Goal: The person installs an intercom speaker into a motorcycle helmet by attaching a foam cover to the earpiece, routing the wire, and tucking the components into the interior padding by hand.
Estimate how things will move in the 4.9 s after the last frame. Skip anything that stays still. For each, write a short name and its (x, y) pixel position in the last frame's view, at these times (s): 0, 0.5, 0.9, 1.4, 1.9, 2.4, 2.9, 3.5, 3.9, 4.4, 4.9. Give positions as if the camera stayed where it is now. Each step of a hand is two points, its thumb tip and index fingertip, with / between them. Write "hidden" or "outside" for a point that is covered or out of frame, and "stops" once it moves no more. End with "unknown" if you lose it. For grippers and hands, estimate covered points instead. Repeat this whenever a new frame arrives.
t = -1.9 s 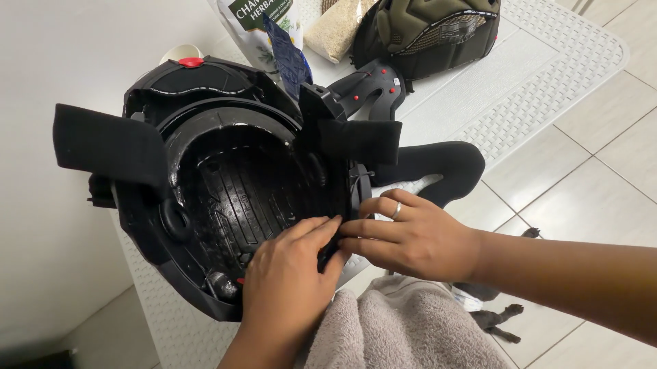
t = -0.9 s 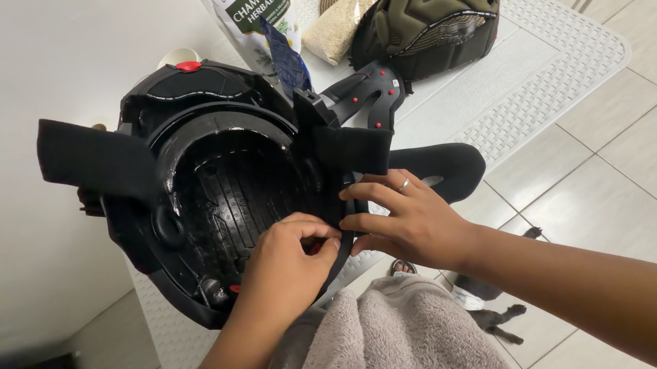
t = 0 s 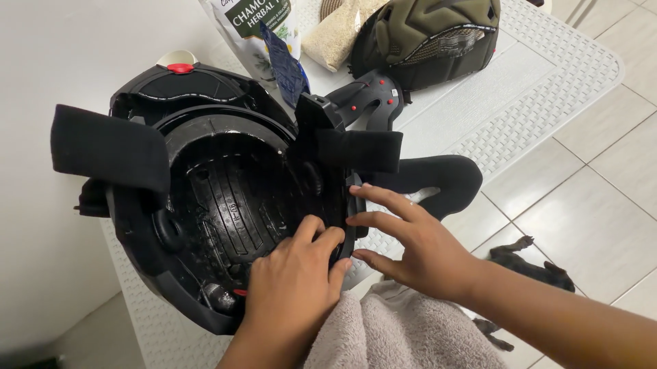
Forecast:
black motorcycle helmet: (228, 197) (239, 192) (214, 199) (217, 196) (216, 195) (221, 194) (228, 190) (228, 191) (228, 190) (227, 193) (229, 197)
thin black speaker wire: hidden hidden (350, 209) (351, 192) (355, 200) (339, 217) (342, 210) (332, 218) (328, 212) stops
left hand: (346, 268)/(335, 240) (344, 272)/(336, 245) (344, 267)/(335, 229) (343, 260)/(335, 227) (343, 246)/(332, 233) (344, 247)/(329, 237) (346, 247)/(331, 242) (345, 248)/(328, 245) (338, 247)/(330, 245) (336, 251)/(323, 240) (344, 272)/(329, 251)
right hand: (359, 259)/(350, 224) (374, 222)/(374, 182) (370, 222)/(365, 200) (376, 201)/(375, 186) (377, 209)/(383, 171) (363, 219)/(371, 180) (362, 207)/(367, 176) (352, 211)/(361, 175) (351, 205)/(359, 173) (351, 202)/(361, 173) (354, 201)/(366, 173)

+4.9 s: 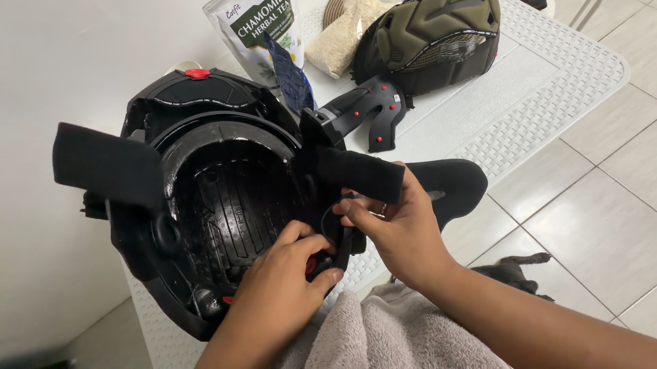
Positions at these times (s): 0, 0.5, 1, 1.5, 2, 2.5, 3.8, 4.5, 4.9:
black motorcycle helmet: (228, 203) (229, 200) (230, 196) (217, 201) (215, 205) (224, 195) (205, 198) stops
black curved cheek pad: (450, 177) (450, 177) (450, 177) (450, 177) (450, 177) (450, 177) (469, 147) outside (546, 2)
left hand: (342, 278)/(328, 256) (340, 272)/(329, 260) (339, 267)/(329, 251) (339, 256)/(325, 235) (339, 258)/(325, 232) (313, 282)/(308, 242) (286, 290)/(295, 271) (300, 253)/(308, 232) (297, 259)/(304, 239)
right hand: (351, 207)/(364, 178) (347, 207)/(361, 177) (345, 211)/(352, 180) (457, 140)/(458, 102) (529, 85)/(522, 65) (595, 61)/(571, 49) (467, 168)/(470, 149) (616, 53)/(601, 42) (581, 46)/(585, 21)

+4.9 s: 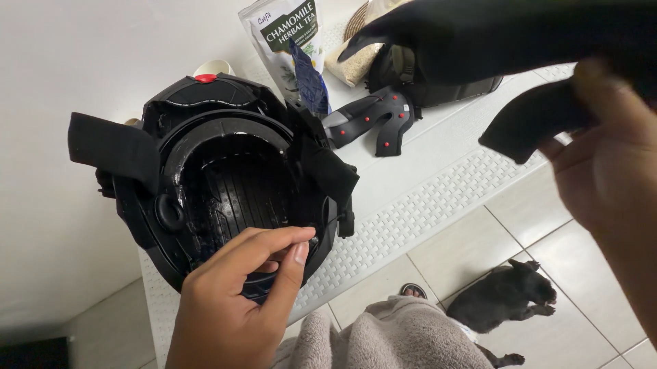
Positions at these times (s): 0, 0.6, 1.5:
black curved cheek pad: (549, 41) (490, 122) (460, 130)
left hand: (299, 250)/(308, 233) (312, 259)/(320, 246) (322, 266)/(331, 251)
right hand: (577, 82)/(585, 60) (508, 142)/(523, 134) (479, 152)/(492, 140)

